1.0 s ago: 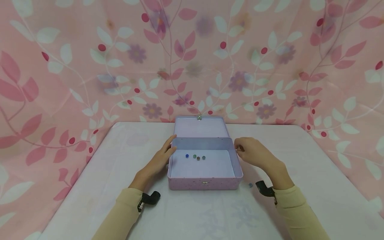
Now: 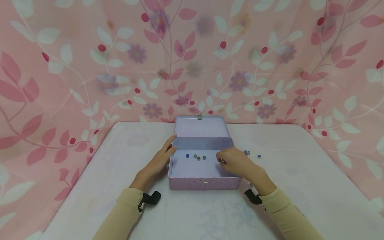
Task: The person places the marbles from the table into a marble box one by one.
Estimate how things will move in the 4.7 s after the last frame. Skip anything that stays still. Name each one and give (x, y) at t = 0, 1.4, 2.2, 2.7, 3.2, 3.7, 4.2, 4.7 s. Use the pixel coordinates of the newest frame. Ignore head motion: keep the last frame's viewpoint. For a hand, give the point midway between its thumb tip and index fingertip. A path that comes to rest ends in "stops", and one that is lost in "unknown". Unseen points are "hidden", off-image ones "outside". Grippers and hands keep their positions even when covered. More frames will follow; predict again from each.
green glass marble: (223, 161) (201, 161) stops
right hand: (219, 164) (224, 155) (242, 147) (245, 152) (242, 156) (240, 159) (241, 160) (240, 155)

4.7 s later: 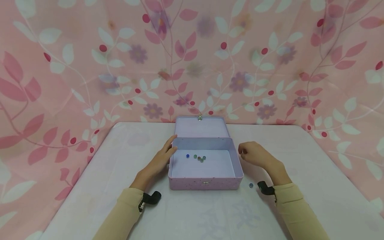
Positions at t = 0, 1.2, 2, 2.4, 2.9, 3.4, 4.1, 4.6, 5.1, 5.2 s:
brownish glass marble: (242, 153) (238, 147) (226, 152) (220, 158) (219, 163) (220, 165) (205, 154) stops
right hand: (240, 155) (236, 147) (223, 155) (217, 160) (216, 165) (218, 167) (220, 160) (228, 152) (238, 152) (241, 157)

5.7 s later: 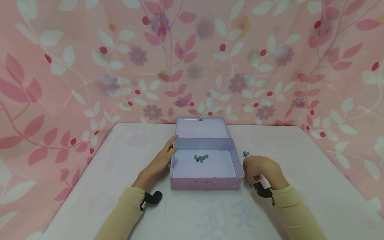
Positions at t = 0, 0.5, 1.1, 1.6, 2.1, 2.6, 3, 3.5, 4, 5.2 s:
blue-green glass marble: (250, 185) hidden hidden hidden hidden (259, 170) (250, 161) (238, 152) (228, 151) (213, 161)
right hand: (252, 180) (251, 182) (264, 190) (271, 195) (269, 190) (259, 174) (248, 163) (235, 154) (222, 154) (212, 164)

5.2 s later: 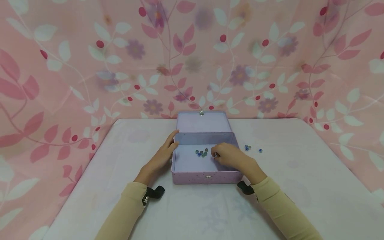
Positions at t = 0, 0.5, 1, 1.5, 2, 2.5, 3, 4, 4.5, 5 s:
blue-green glass marble: (214, 157) (196, 156) stops
blue glass marble: (260, 151) (260, 151) (260, 151) (260, 151) (260, 151) (260, 151) (260, 149) (255, 146) (247, 143) (239, 140)
right hand: (213, 159) (213, 159) (218, 148) (228, 140) (241, 136) (254, 142) (260, 151) (254, 146) (245, 143) (237, 141)

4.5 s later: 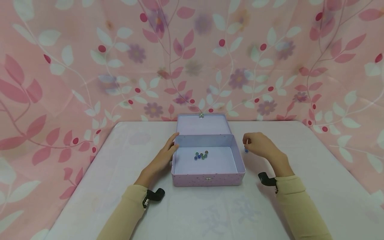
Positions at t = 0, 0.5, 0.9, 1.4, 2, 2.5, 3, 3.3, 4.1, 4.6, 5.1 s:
blue glass marble: (246, 145) (238, 142) (231, 145) (220, 151) (216, 160) (214, 167) (216, 170) (214, 163) stops
right hand: (245, 145) (236, 143) (229, 146) (218, 154) (214, 161) (212, 166) (212, 166) (212, 165) (215, 155) (221, 150) (229, 143)

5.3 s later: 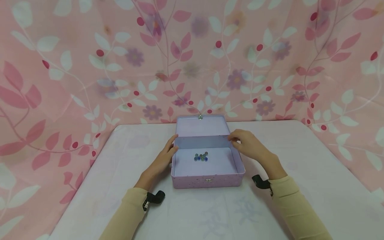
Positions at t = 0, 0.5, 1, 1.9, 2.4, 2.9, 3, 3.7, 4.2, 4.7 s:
blue glass marble: hidden hidden hidden hidden hidden hidden (248, 146) (243, 140) (233, 142) (220, 153)
right hand: (229, 142) (234, 141) (239, 148) (242, 151) (246, 151) (248, 150) (248, 148) (242, 141) (230, 144) (217, 155)

